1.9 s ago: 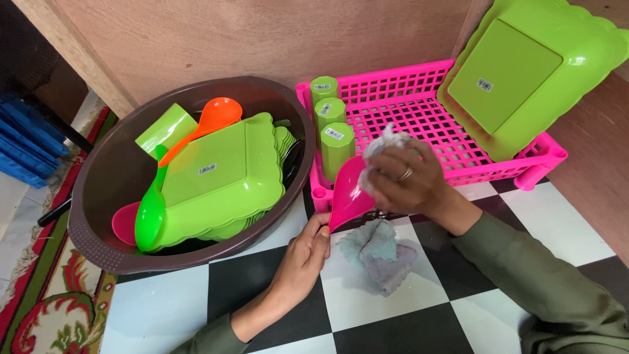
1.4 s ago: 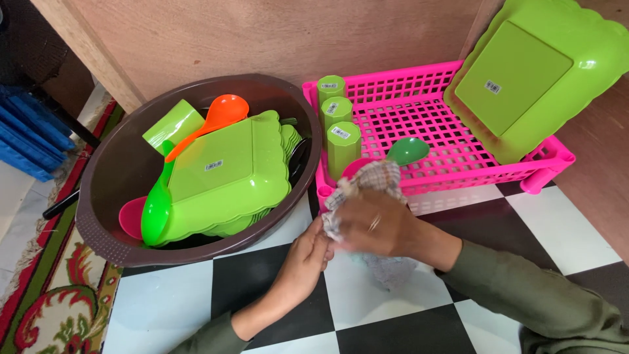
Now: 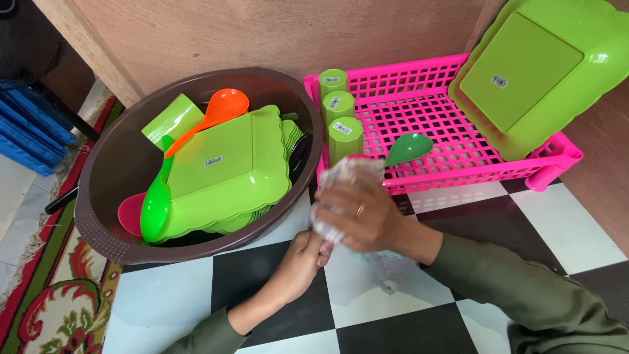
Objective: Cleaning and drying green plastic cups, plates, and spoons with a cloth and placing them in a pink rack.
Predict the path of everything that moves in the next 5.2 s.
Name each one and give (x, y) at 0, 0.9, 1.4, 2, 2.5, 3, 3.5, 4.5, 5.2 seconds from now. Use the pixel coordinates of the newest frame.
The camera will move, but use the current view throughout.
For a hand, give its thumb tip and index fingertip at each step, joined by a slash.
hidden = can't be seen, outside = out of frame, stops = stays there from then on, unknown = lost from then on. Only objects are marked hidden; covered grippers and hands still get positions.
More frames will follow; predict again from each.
pink plastic serving spoon: hidden (323, 232) (339, 220) (352, 215) (357, 183) (366, 222) (342, 214) (344, 195) (361, 202)
white checkered cloth: (344, 187) (340, 184) (331, 186) (372, 156) (337, 205) (395, 168) (363, 169) (352, 192) (392, 162)
left hand: (322, 226)/(322, 254) (316, 224)/(314, 248) (321, 230)/(319, 256) (325, 233)/(318, 257) (319, 245)/(325, 250) (346, 250)/(344, 242) (331, 234)/(330, 211) (334, 241)/(330, 211) (329, 231)/(336, 221)
right hand: (329, 231)/(314, 212) (328, 217)/(321, 193) (346, 196)/(334, 180) (392, 146)/(370, 148) (315, 250)/(313, 224) (412, 142)/(385, 156) (344, 190)/(341, 177) (356, 204)/(352, 193) (387, 163)/(383, 154)

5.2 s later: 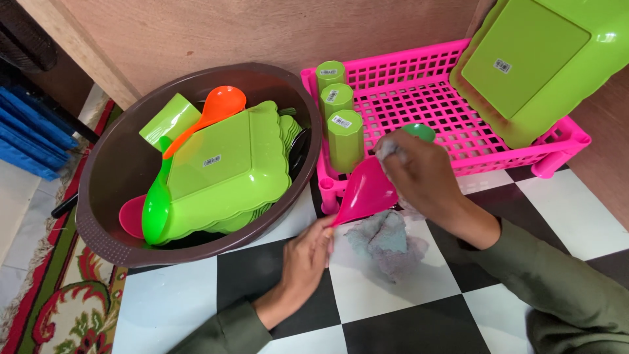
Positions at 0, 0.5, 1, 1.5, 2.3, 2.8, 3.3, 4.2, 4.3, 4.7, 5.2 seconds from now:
pink plastic serving spoon: (361, 199) (346, 221) (342, 240) (375, 217) (343, 184) (342, 187) (345, 183) (376, 184) (339, 230) (366, 215) (369, 183)
white checkered cloth: (390, 157) (364, 171) (356, 189) (407, 149) (349, 186) (356, 221) (364, 241) (330, 215) (334, 206) (375, 175) (350, 208)
left hand: (329, 229)/(336, 219) (330, 229)/(329, 262) (336, 233)/(327, 265) (339, 242)/(351, 270) (336, 236)/(338, 235) (338, 240)/(330, 212) (336, 237)/(333, 212) (338, 243)/(336, 242) (340, 237)/(338, 231) (343, 241)/(339, 236) (335, 243)/(335, 261)
right hand: (385, 158)/(381, 150) (352, 198)/(341, 178) (349, 215)/(338, 204) (416, 118)/(403, 147) (343, 210)/(341, 197) (349, 203)/(345, 178) (342, 214)/(337, 205) (334, 229)/(333, 215) (342, 214)/(338, 201) (384, 156)/(384, 170) (335, 234)/(336, 222)

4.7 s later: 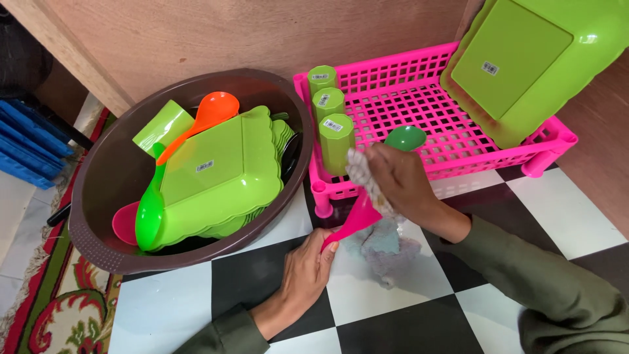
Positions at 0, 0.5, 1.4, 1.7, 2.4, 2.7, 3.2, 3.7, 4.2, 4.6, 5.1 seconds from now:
pink plastic serving spoon: (358, 216) (361, 185) (348, 206) (357, 171) (379, 224) (370, 208) (369, 217) (380, 197) (402, 182) (434, 120) (417, 128)
white checkered cloth: (366, 177) (340, 210) (358, 169) (345, 183) (379, 187) (382, 153) (367, 178) (423, 157) (417, 218) stops
left hand: (335, 243)/(332, 238) (328, 245)/(329, 263) (337, 236)/(338, 249) (329, 232)/(334, 249) (338, 236)/(346, 269) (337, 229)/(334, 265) (338, 231)/(326, 265) (326, 230)/(319, 265) (350, 221)/(339, 235) (395, 163)/(379, 167) (385, 156)/(376, 154)
right hand: (373, 158)/(374, 172) (327, 236)/(327, 224) (361, 167)/(363, 147) (330, 226)/(337, 211) (387, 164)/(386, 174) (397, 160)/(399, 159) (377, 196)/(374, 194) (440, 157)/(437, 146) (435, 189)/(431, 180) (479, 76)/(460, 105) (431, 118)/(429, 115)

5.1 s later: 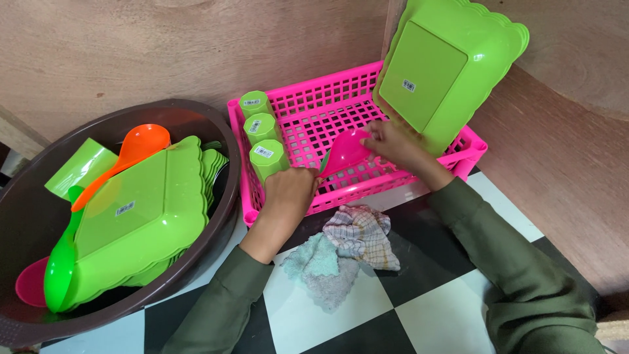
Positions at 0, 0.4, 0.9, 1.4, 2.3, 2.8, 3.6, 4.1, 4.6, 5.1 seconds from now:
pink plastic serving spoon: (346, 153) (341, 162) (328, 165) (322, 175) stops
white checkered cloth: (362, 235) (362, 235) (362, 235) (362, 235) (362, 235) (362, 235) (362, 235) (362, 235) (355, 250) (350, 247)
orange plastic serving spoon: (134, 152) (134, 152) (134, 152) (134, 152) (121, 159) (116, 146) (219, 208) (287, 208) (282, 224) (290, 231)
left hand: (321, 182)/(312, 181) (315, 185)/(311, 181) (318, 190)/(304, 192) (248, 226)/(242, 221) (89, 197)/(81, 193) (40, 185)/(42, 182) (182, 297)/(179, 244) (255, 260)/(270, 247) (264, 268)/(280, 262) (278, 277)/(277, 253)
right hand: (362, 141)/(360, 138) (357, 155)/(359, 153) (359, 143)/(364, 143) (280, 172)/(281, 166) (137, 165)/(131, 150) (142, 142)/(142, 116) (241, 158)/(232, 146) (320, 193)/(322, 171) (340, 251)/(335, 240) (346, 265)/(339, 235)

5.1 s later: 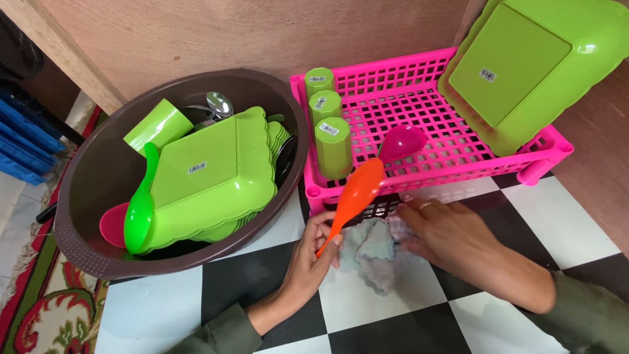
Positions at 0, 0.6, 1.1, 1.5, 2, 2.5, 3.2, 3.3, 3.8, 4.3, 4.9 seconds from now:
white checkered cloth: (399, 226) (386, 226) (359, 191) (356, 210) (332, 201) (348, 172) (340, 175) (348, 182) (341, 191) (358, 175) (357, 192)
orange plastic serving spoon: (354, 199) (353, 196) (354, 178) (333, 212) (313, 238) (325, 222) (322, 225) (338, 165) (343, 225) (335, 208) (334, 190)
left hand: (340, 240)/(339, 217) (336, 233)/(334, 221) (329, 238)/(336, 238) (328, 233)/(336, 227) (324, 238)/(329, 228) (323, 231)/(332, 225) (317, 228)/(326, 241) (318, 234)/(326, 246) (324, 237)/(331, 269) (326, 237)/(335, 251) (324, 236)/(332, 255)
right hand: (406, 239)/(401, 209) (394, 217)/(404, 187) (323, 239)/(311, 214) (342, 194)/(326, 178) (327, 193)/(315, 177) (328, 216)/(312, 196) (326, 188)/(319, 179) (314, 219)/(306, 208) (336, 189)/(338, 174) (354, 155)/(359, 149) (342, 234)/(335, 219)

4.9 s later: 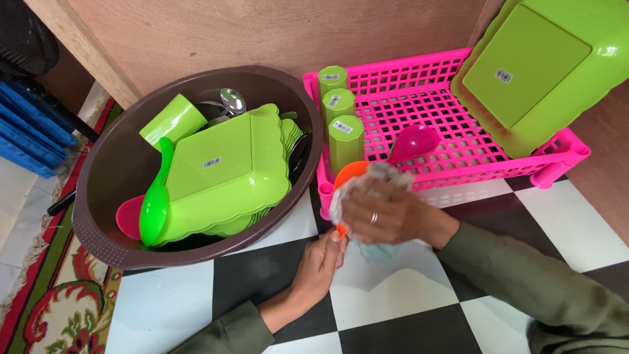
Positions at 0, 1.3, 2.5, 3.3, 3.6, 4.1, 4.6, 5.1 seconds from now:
white checkered cloth: (368, 189) (337, 203) (322, 205) (374, 162) (332, 191) (371, 133) (332, 214) (352, 172)
orange plastic serving spoon: (346, 187) (345, 203) (344, 176) (344, 199) (333, 191) (350, 194) (347, 182) (346, 205)
left hand: (335, 232)/(342, 252) (331, 229)/(328, 259) (328, 232)/(333, 258) (327, 226)/(348, 240) (316, 221)/(332, 244) (326, 225)/(335, 253) (326, 226)/(335, 247) (328, 228)/(336, 255)
right hand: (353, 231)/(347, 215) (343, 229)/(336, 212) (337, 215)/(321, 207) (382, 165)/(388, 149) (335, 220)/(339, 199) (374, 161)/(382, 128) (355, 239)/(334, 213) (371, 184)/(357, 165)

